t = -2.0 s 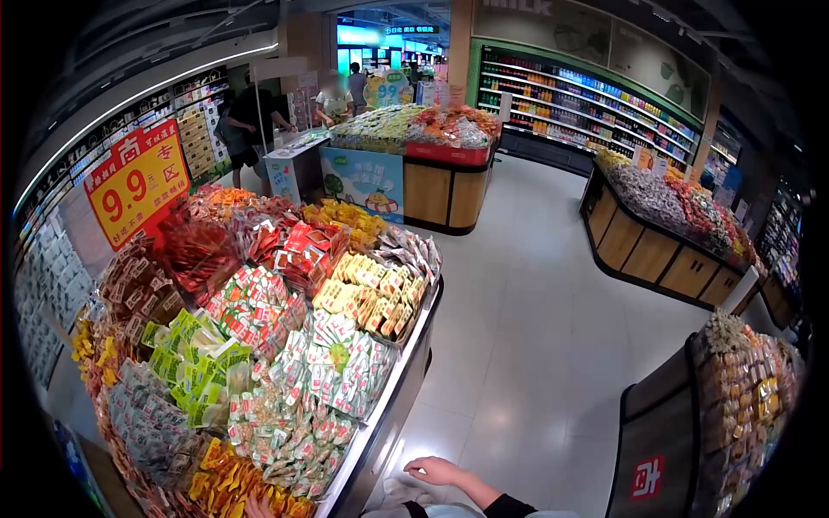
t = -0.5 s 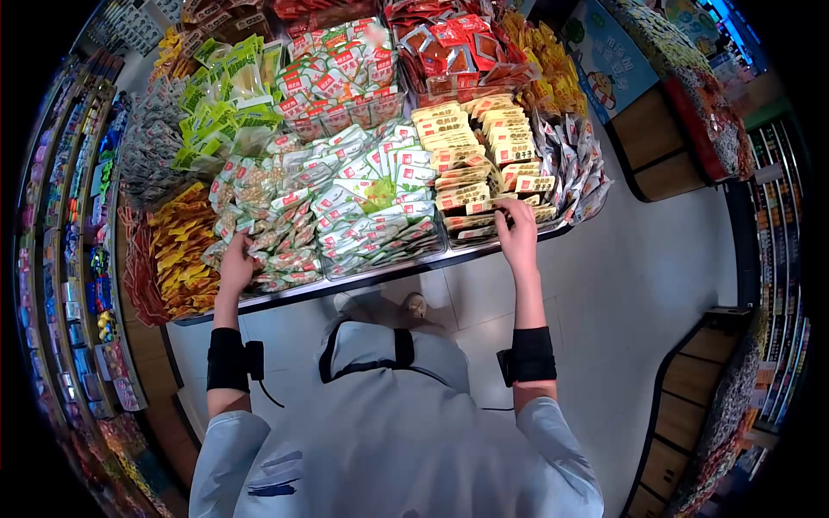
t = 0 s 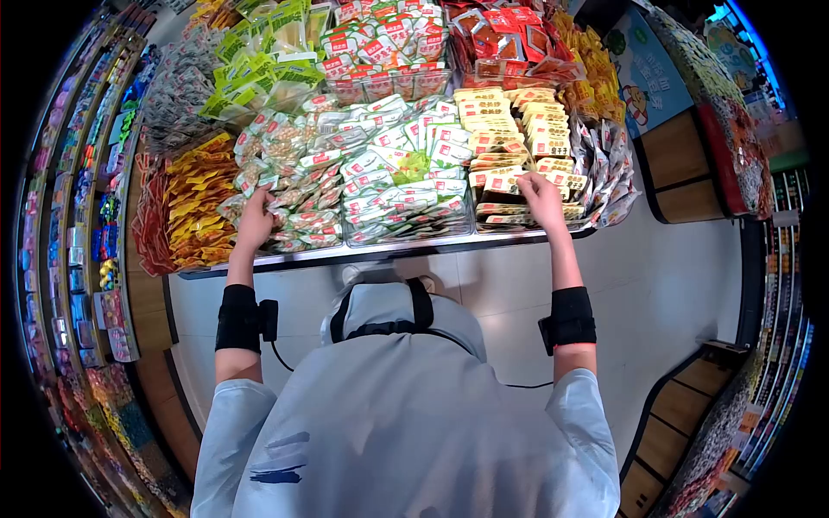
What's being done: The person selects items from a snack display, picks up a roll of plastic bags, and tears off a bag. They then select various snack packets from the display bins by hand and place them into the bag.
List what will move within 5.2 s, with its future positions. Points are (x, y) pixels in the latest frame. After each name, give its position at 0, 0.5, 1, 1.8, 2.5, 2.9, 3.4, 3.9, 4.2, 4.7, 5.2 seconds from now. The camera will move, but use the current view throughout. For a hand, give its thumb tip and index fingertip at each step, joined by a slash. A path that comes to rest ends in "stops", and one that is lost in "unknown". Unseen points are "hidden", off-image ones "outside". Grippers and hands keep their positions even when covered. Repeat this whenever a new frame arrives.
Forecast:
left hand: (266, 212)/(269, 196) (267, 214)/(269, 201) (265, 191)/(264, 173) (198, 166)/(196, 167) (206, 184)/(204, 178) (203, 209)/(204, 199) (174, 174)/(168, 175) (176, 183)/(173, 179) (175, 198)/(179, 191) (162, 215)/(160, 192) (251, 255)/(260, 244)
right hand: (520, 178)/(522, 180) (540, 165)/(538, 171) (534, 175)/(535, 166) (436, 170)/(436, 165) (382, 181)/(381, 179) (373, 189)/(373, 186) (360, 193)/(360, 190) (375, 210)/(374, 209) (348, 200)/(346, 198) (367, 209)/(365, 204) (398, 218)/(396, 212)

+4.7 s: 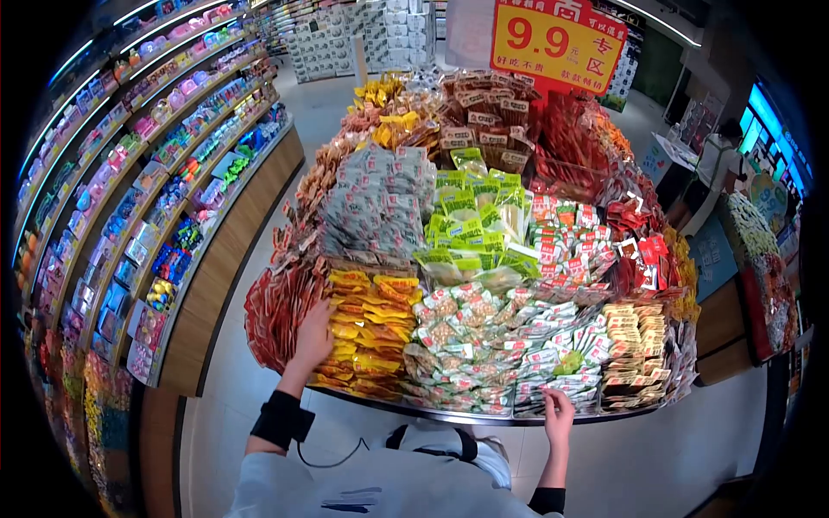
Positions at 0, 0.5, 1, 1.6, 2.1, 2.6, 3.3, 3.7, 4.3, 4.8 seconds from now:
white snack packet with black lettering: hidden hidden hidden hidden (694, 330) (695, 325) (654, 334) (669, 340) (681, 316) hidden
left hand: (328, 327)/(334, 304) (446, 412)/(464, 407) (588, 435)/(600, 429) (656, 371)/(663, 366) (682, 361)/(685, 355) (701, 336)/(698, 327) (667, 339)/(659, 347) (679, 343)/(671, 349) (685, 311)/(683, 312) (661, 223)/(657, 220)
right hand: (549, 393)/(546, 389) (575, 404)/(573, 399) (651, 478)/(648, 475) (697, 445)/(695, 443) (719, 397)/(717, 396) (729, 360)/(727, 360) (715, 274)/(713, 274) (701, 250)/(699, 251) (697, 228)/(696, 229) (690, 221)/(689, 223)

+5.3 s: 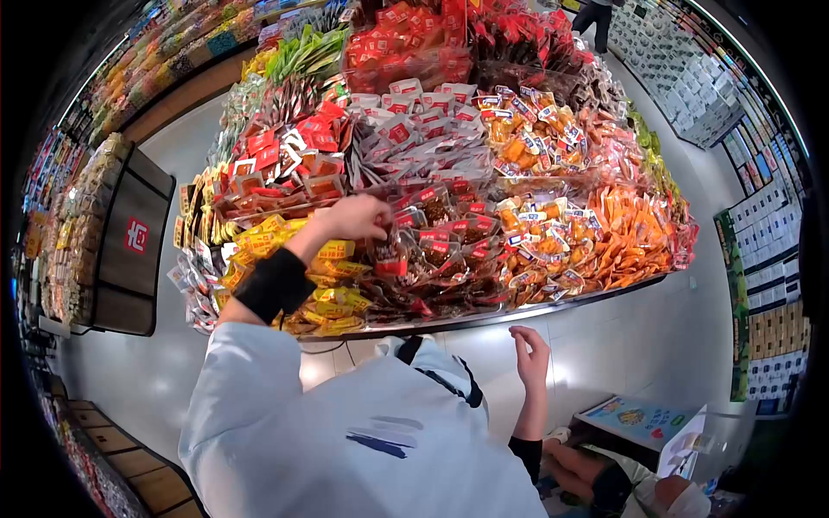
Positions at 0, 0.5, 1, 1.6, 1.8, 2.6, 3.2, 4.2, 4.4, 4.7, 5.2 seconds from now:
orange meat snack packet with blue and red label: hidden hidden (552, 244) (541, 247) (559, 265) (531, 241) (554, 226) (554, 226) (554, 226) (554, 226) hidden
orange snack stick packet: hidden hidden hidden hidden hidden hidden hidden (651, 224) (642, 230) (629, 239) hidden
left hand: (382, 234)/(377, 220) (378, 259)/(378, 247) (426, 240)/(423, 225) (508, 287)/(508, 276) (548, 262)/(539, 253) (549, 250)/(531, 256) (550, 236)/(551, 229) (644, 224)/(639, 211) (641, 233)/(636, 221) (635, 241)/(635, 232) (672, 232)/(674, 224)
right hand: (518, 333)/(514, 328) (507, 272)/(503, 269) (575, 255)/(571, 251) (556, 248)/(550, 238) (574, 249)/(567, 239) (611, 263)/(605, 256) (621, 224)/(619, 218) (662, 214)/(659, 207) (645, 236)/(641, 229) (635, 238)/(630, 230) (694, 237)/(692, 229)

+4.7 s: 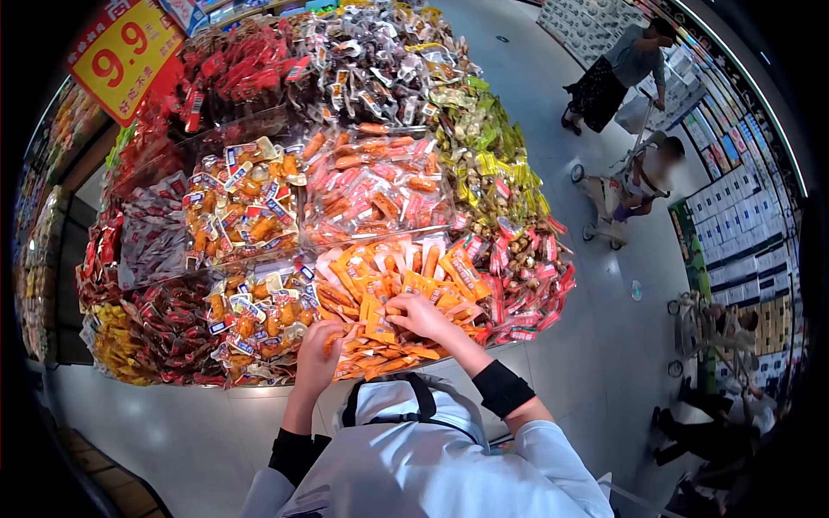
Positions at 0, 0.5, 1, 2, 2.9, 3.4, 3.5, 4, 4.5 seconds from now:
dark meat snack packet with white and orange label: hidden hidden hidden hidden (368, 64) (324, 61) (326, 58) (376, 9) (337, 64)
left hand: (341, 338)/(339, 326) (439, 315)/(444, 302) (563, 266)/(560, 240) (558, 220)/(545, 210) (380, 52)/(366, 59) (347, 65)/(334, 73) (347, 62)/(338, 69) (395, 12)/(390, 20) (354, 64)/(337, 70)
right hand: (389, 316)/(385, 303) (512, 314)/(506, 300) (635, 287)/(634, 280) (574, 149)/(570, 147) (513, 56)/(509, 55) (472, 39)/(468, 40) (465, 32)/(461, 33) (452, 18)/(449, 19) (463, 36)/(460, 37)

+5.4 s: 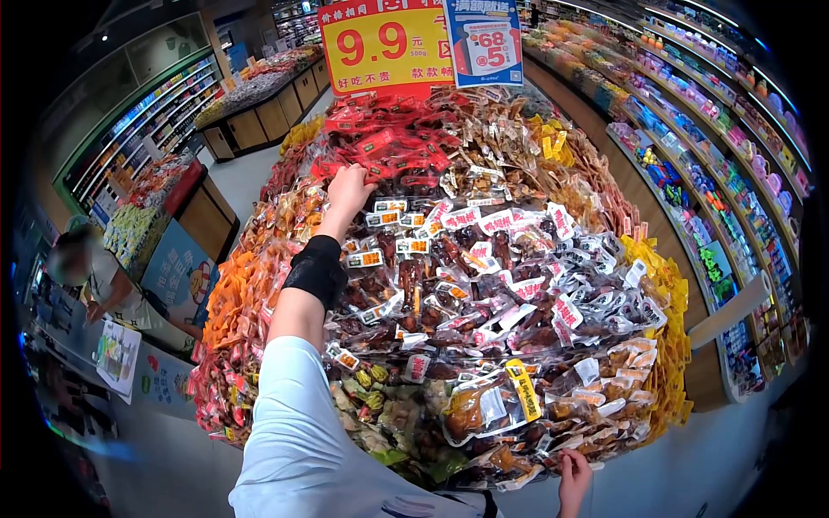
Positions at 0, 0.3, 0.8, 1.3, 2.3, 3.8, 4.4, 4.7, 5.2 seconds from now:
left hand: (373, 185)/(364, 176) (371, 198)/(368, 172) (286, 274)/(297, 268) (221, 370)/(232, 364) (472, 435)/(461, 401) (518, 452)/(524, 432) (674, 414)/(677, 402) (656, 392)/(655, 379) (703, 374)/(706, 367)
right hand: (567, 455)/(565, 450) (569, 458)/(566, 452) (566, 498)/(562, 496) (589, 419)/(600, 404) (634, 458)/(643, 441) (625, 514)/(616, 512) (676, 517)/(668, 517) (709, 466)/(701, 468) (720, 354)/(716, 357)

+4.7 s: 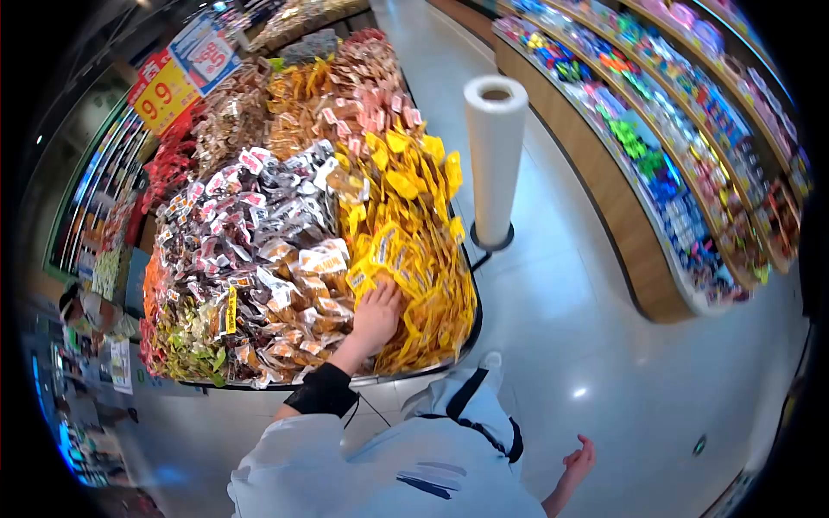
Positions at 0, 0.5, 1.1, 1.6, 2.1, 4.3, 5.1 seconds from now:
left hand: (397, 305)/(397, 288) (408, 282)/(414, 271) (554, 168)/(559, 159) (467, 70)/(467, 60) (465, 125)/(515, 108) (448, 17)/(433, 19) outside
right hand: (589, 436)/(576, 434) (590, 250)/(584, 255) (606, 172)/(603, 175) (519, 75)/(515, 77) (432, 51)/(426, 57) (490, 43)/(481, 42) (485, 11)/(484, 12)

